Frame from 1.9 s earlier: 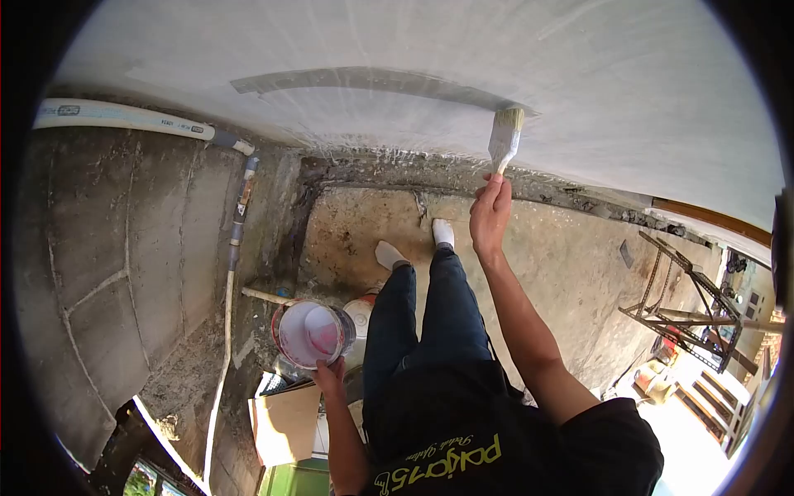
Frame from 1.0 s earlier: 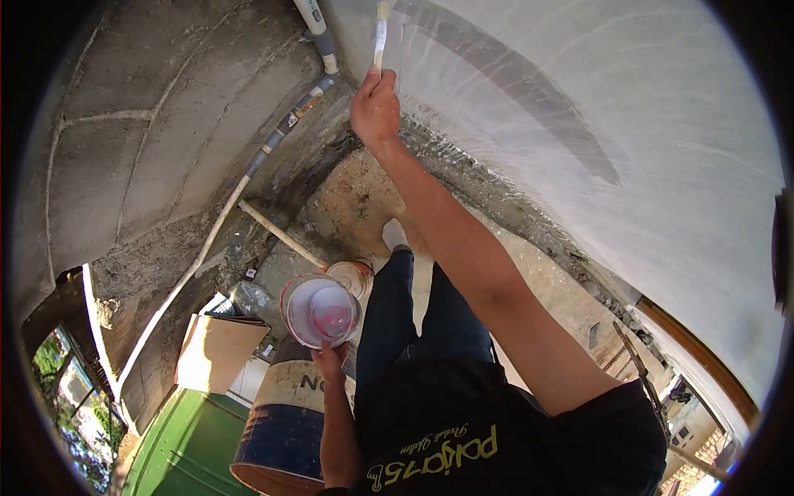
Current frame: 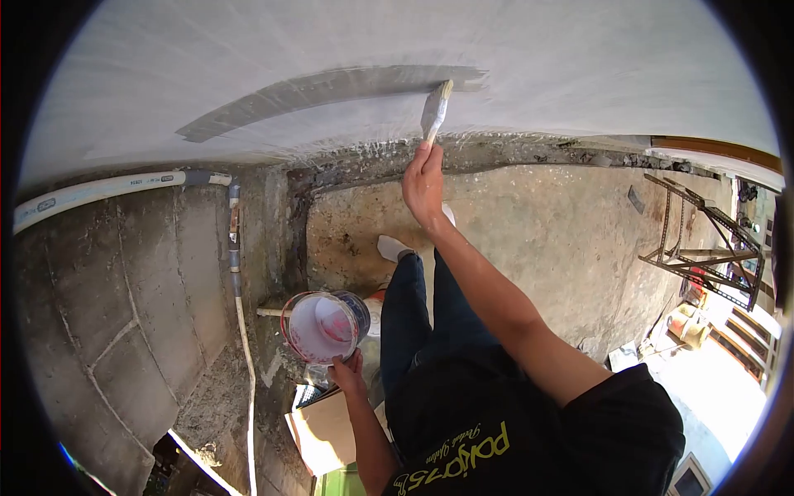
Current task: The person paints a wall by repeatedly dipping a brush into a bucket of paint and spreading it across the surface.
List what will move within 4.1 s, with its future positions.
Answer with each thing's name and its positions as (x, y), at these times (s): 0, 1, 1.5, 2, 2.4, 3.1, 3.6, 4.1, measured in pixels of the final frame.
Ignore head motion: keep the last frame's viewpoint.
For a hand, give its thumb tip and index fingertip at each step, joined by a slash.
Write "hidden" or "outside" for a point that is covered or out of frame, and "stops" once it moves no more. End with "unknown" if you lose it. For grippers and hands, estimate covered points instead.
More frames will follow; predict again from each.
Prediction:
white flat paintbrush: (434, 114) (537, 115) (307, 112) (445, 100) (485, 95) (463, 101) (455, 104) (461, 109)
small plastic paint bucket with red handle: (324, 326) (330, 341) (333, 342) (341, 353) (334, 342) stops
left hand: (335, 354)/(337, 354) (339, 365)/(344, 364) (344, 369)/(345, 366) (350, 376)/(352, 372) (340, 366)/(345, 364) (350, 368)/(350, 367) (350, 368)/(348, 365) (342, 366)/(341, 369)
right hand: (423, 143)/(419, 154) (532, 143)/(516, 144) (285, 167)/(289, 160) (455, 139)/(446, 136) (469, 126)/(458, 122) (471, 142)/(469, 137) (440, 135)/(435, 138) (472, 139)/(472, 135)

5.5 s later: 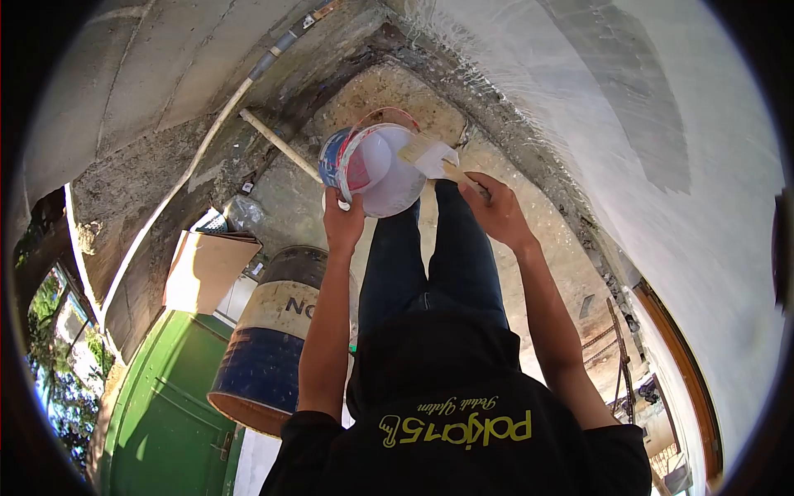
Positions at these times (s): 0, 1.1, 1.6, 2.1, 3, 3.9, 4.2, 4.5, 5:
white flat paintbrush: (438, 161) (427, 144) (430, 142) (420, 149) (414, 155) outside outside (541, 38) outside
small plastic paint bucket with red handle: (373, 170) (403, 140) (402, 132) (386, 143) (383, 148) (372, 154) (372, 157) (374, 154) (373, 151)
left hand: (355, 196)/(345, 197) (395, 168)/(382, 171) (394, 160)/(382, 163) (379, 172)/(367, 177) (377, 176)/(364, 180) (368, 186)/(356, 191) (366, 189)/(355, 193) (364, 186)/(352, 189) (359, 174)/(347, 179)
right hand: (466, 185)/(468, 179) (443, 158)/(449, 156) (445, 166)/(452, 163) (434, 175)/(440, 170) (431, 181)/(436, 174) outside (481, 6)/(466, 14) (515, 62)/(502, 61) (449, 6)/(447, 13)

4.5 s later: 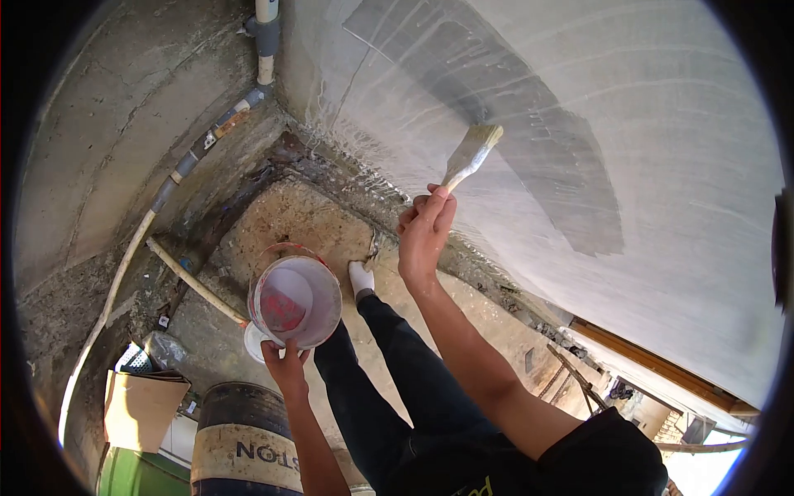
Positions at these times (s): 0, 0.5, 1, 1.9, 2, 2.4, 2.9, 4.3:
white flat paintbrush: (469, 155) (377, 88) (499, 202) (518, 227) (513, 221) (468, 177) (546, 253) (514, 219)
small plastic paint bucket with red handle: (295, 303) (293, 299) (299, 284) (301, 303) (299, 303) (302, 303) (308, 299) (316, 303)
left hand: (293, 339)/(281, 344) (286, 329)/(272, 334) (287, 318)/(269, 317) (289, 338)/(277, 340) (287, 339)/(275, 340) (290, 339)/(276, 341) (294, 335)/(279, 336) (303, 334)/(287, 335)
right hand: (444, 190)/(427, 188) (366, 126)/(363, 133) (476, 223)/(464, 226) (501, 248)/(487, 250) (492, 239)/(478, 241) (449, 202)/(432, 210) (528, 267)/(514, 268) (507, 248)/(499, 252)

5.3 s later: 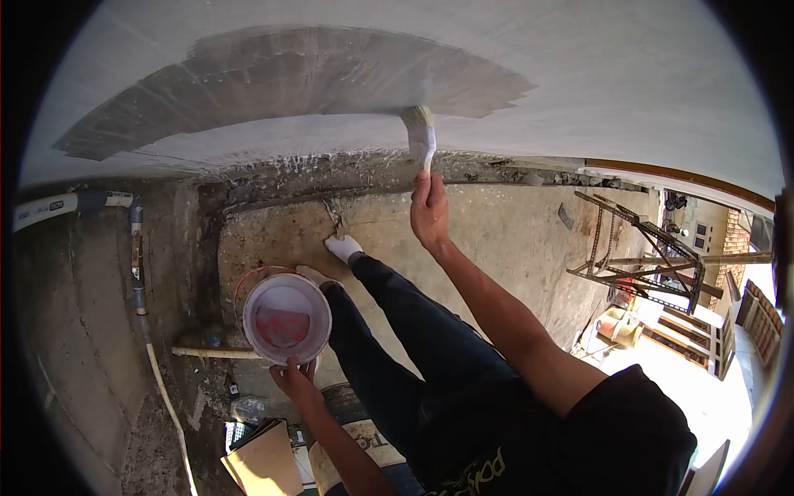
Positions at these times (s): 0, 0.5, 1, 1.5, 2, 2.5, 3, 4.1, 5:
white flat paintbrush: (423, 141) (349, 140) (459, 144) (339, 148) (366, 138) (289, 150) (283, 149) (290, 315) (299, 302)
small plastic paint bucket with red handle: (287, 319) (286, 331) (280, 333) (278, 333) (273, 327) (268, 342) (261, 346) (268, 333) (283, 324)
left hand: (292, 356)/(282, 358) (292, 367)/(284, 370) (289, 370)/(281, 373) (284, 369)/(278, 375) (283, 365)/(275, 372) (278, 376)/(274, 384) (273, 380)/(270, 387) (287, 359)/(281, 370) (303, 347)/(298, 360)
right hand: (425, 173)/(418, 186) (345, 174)/(343, 188) (458, 174)/(454, 182) (338, 182)/(340, 193) (355, 167)/(350, 179) (292, 184)/(297, 196) (274, 180)/(276, 193) (313, 314)/(302, 303) (328, 304)/(309, 293)

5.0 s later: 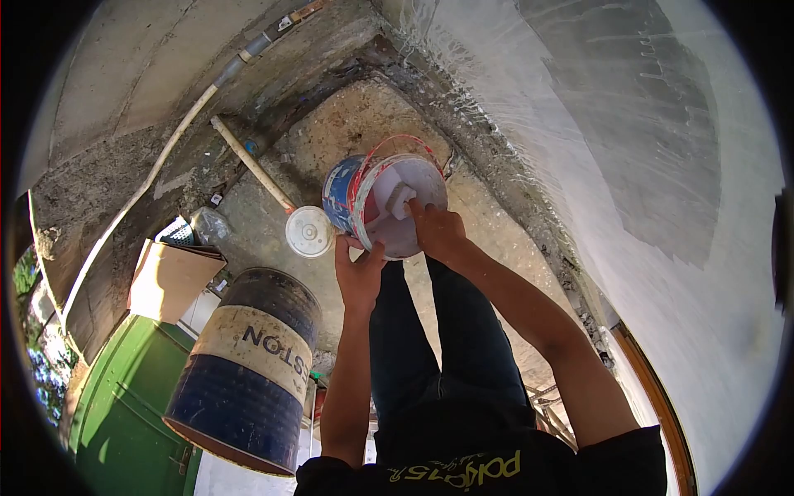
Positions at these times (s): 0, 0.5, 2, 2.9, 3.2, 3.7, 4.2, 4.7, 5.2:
white flat paintbrush: (401, 202) (409, 205) (423, 110) (559, 110) (468, 8) (560, 124) (488, 39) (580, 167) (500, 39)
small plastic paint bucket with red handle: (386, 205) (374, 199) (334, 183) (326, 185) (326, 189) (335, 192) (334, 199) (347, 195) (346, 193)
left hand: (380, 241)/(361, 246) (364, 235)/(346, 243) (319, 224)/(304, 230) (307, 225)/(292, 229) (305, 229)/(291, 235) (313, 231)/(299, 234) (315, 238)/(300, 243) (326, 233)/(310, 237) (325, 232)/(308, 235)
right hand: (422, 229)/(418, 205) (429, 236)/(432, 224) (413, 145)/(410, 157) (534, 126)/(514, 126) (434, 23)/(425, 35) (536, 145)/(522, 148) (449, 49)/(449, 63) (555, 183)/(544, 187) (463, 44)/(450, 50)

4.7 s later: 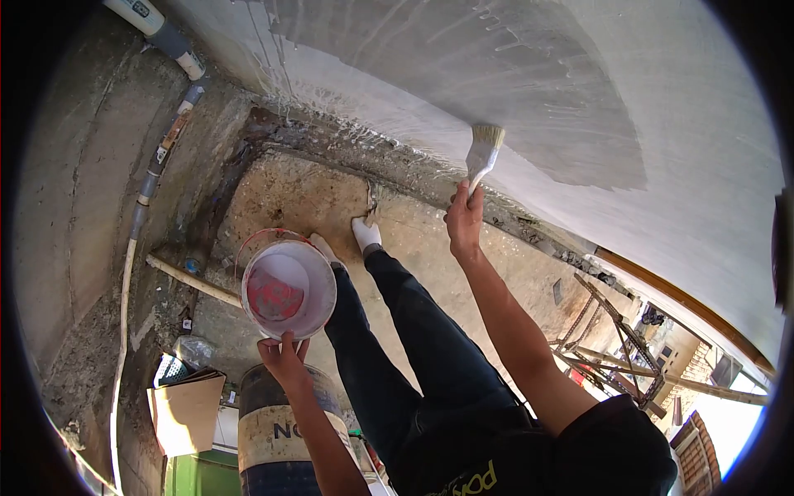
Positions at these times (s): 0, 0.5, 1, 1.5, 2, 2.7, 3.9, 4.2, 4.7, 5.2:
white flat paintbrush: (483, 154) (345, 83) (385, 105) (215, 45) (307, 68) (327, 75) (299, 77) (270, 69) (425, 131) (319, 227)
small plastic paint bucket with red handle: (288, 290) (287, 289) (273, 293) (261, 300) (255, 306) (254, 310) (262, 304) (265, 299) (268, 301) (276, 286)
left hand: (288, 332)/(277, 341) (287, 332)/(275, 340) (281, 332)/(271, 340) (272, 338)/(263, 348) (267, 343)/(261, 351) (267, 347)/(261, 355) (272, 344)/(264, 352) (273, 342)/(265, 351) (277, 343)/(267, 352) (281, 326)/(271, 334)
right hand: (464, 183)/(457, 190) (313, 109)/(305, 118) (366, 140)/(364, 146) (192, 84)/(202, 93) (293, 109)/(292, 111) (316, 118)/(316, 121) (277, 104)/(277, 114) (262, 102)/(267, 110) (403, 155)/(396, 160) (353, 253)/(352, 240)

